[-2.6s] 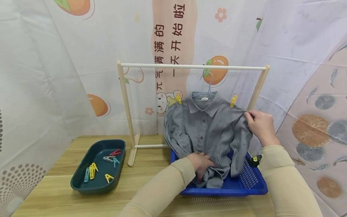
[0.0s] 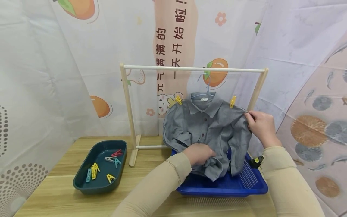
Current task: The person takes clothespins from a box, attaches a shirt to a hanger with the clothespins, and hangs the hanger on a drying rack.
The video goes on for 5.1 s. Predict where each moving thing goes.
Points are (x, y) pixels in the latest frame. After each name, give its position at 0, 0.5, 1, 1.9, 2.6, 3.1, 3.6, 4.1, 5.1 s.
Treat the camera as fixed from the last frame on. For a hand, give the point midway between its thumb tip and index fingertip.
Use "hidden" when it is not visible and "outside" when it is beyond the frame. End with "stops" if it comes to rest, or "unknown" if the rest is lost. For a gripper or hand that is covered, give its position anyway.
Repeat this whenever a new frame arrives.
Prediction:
gray shirt on a blue hanger with two yellow clothespins: (208, 131) (209, 129) (208, 128) (193, 130) (178, 130) (168, 130) (168, 132) (170, 134) (171, 138)
left hand: (211, 160) (210, 152) (203, 147) (180, 145) (158, 147) (145, 147) (144, 150) (145, 161) (139, 169)
right hand: (247, 114) (249, 113) (249, 114) (236, 115) (219, 115) (210, 118) stops

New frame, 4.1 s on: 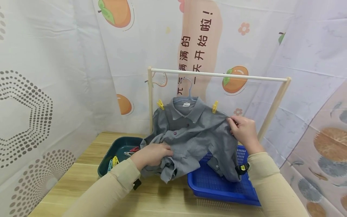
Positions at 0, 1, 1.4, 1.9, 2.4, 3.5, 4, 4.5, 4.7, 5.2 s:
left hand: (164, 158) (157, 165) (164, 160) (181, 154) (203, 154) (220, 152) (225, 158) (226, 157) (223, 155) (210, 147)

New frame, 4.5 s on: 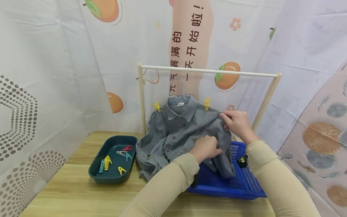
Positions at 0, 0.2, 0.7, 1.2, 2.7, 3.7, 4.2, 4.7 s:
left hand: (218, 154) (215, 152) (202, 144) (196, 128) (187, 135) (191, 166) (195, 175) (191, 176)

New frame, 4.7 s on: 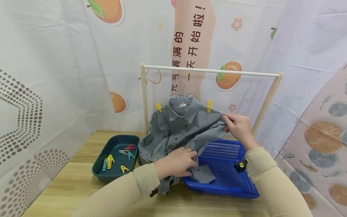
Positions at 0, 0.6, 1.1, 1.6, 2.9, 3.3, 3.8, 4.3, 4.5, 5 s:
left hand: (192, 175) (183, 163) (169, 144) (160, 122) (163, 155) (163, 153) (152, 125) (142, 108) (140, 106) (140, 105)

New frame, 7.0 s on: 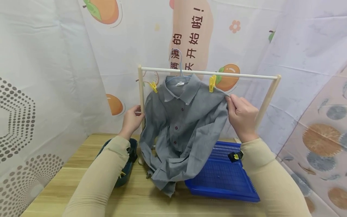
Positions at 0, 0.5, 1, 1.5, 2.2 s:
gray shirt on a blue hanger with two yellow clothespins: (182, 127) (177, 126) (173, 129) (170, 135) hidden
right hand: (230, 100) (216, 96) (208, 103) (202, 112) unknown

